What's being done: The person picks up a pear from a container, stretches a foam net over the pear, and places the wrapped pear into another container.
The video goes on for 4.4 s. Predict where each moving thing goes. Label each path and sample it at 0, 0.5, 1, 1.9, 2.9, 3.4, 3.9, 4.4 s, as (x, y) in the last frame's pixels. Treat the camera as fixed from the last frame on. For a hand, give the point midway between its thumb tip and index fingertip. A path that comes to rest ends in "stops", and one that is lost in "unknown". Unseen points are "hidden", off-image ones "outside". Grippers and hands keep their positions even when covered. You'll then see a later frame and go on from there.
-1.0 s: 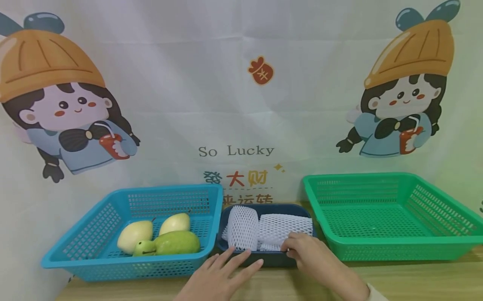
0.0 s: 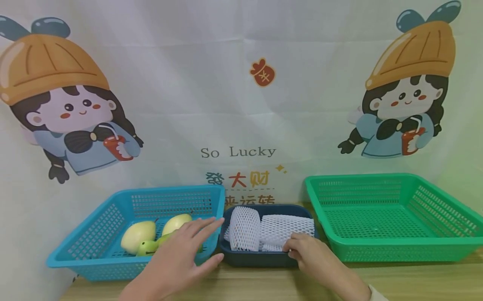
large green pear: (172, 242) (172, 242) (172, 242) (187, 242) (184, 239) (186, 231) (192, 222) (194, 212)
left hand: (220, 230) (200, 223) (185, 225) (181, 235) (185, 229) (187, 222) (189, 214) (192, 206)

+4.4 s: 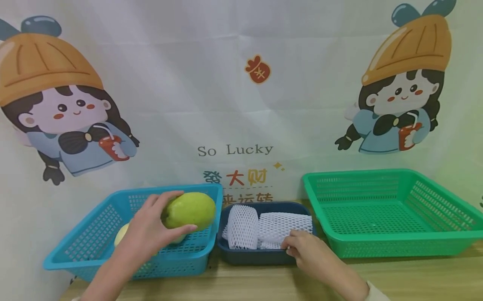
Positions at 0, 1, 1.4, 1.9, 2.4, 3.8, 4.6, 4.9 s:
large green pear: (189, 212) (244, 258) (253, 267) (261, 283) (273, 286) (272, 283) stops
left hand: (189, 205) (241, 247) (250, 255) (260, 267) (269, 272) stops
right hand: (277, 243) (278, 243) (278, 242) (277, 243) (278, 243) (279, 219) (276, 225) (277, 228)

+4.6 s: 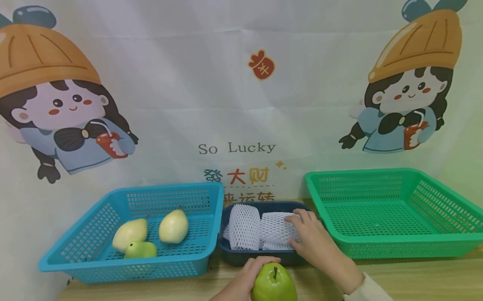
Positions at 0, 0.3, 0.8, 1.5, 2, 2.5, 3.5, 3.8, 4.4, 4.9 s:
white foam net sleeve: (285, 227) (284, 229) (284, 230) (279, 223) (281, 213) (279, 212) (273, 246) (268, 253) (273, 258) (270, 262)
left hand: (271, 271) (271, 271) (270, 272) (269, 272) (268, 273) (269, 272) (269, 269) (268, 275) (260, 265) (252, 261)
right hand: (279, 225) (279, 229) (280, 226) (283, 212) (289, 203) (286, 209) (281, 241) (280, 245) (280, 248) (280, 253)

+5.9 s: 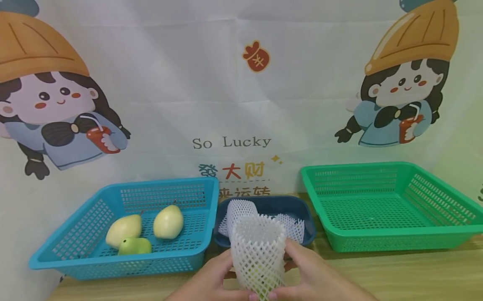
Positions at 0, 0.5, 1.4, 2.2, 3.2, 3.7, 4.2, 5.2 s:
white foam net sleeve: (259, 258) (259, 261) (263, 267) (265, 273) (266, 277) (266, 278) (266, 280) (266, 283)
left hand: (253, 260) (252, 266) (247, 273) (245, 278) (248, 282) stops
right hand: (259, 257) (257, 260) (264, 268) (267, 273) unknown

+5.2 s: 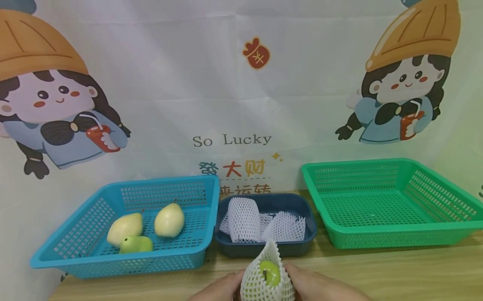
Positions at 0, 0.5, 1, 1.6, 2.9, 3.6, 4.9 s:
left hand: (251, 282) (252, 275) (246, 266) (253, 271) (253, 266) (251, 263) unknown
right hand: (267, 274) (267, 267) (268, 266) (263, 269) (269, 262) (271, 263) (271, 270)

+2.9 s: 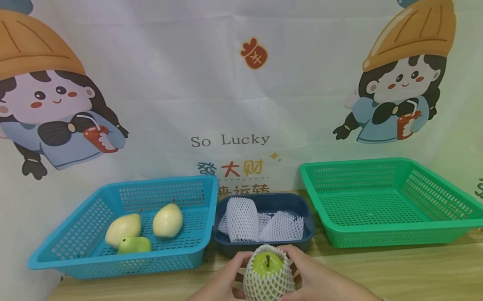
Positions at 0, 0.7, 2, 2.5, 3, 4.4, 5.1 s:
large green pear: (268, 276) (268, 276) (272, 282) (269, 269) (266, 263) (271, 259) (283, 246)
white foam net sleeve: (268, 279) (269, 277) (273, 283) (270, 272) (267, 266) (271, 262) (284, 249)
right hand: (268, 261) (269, 262) (270, 269) (271, 252) (272, 241) (270, 242) (281, 230)

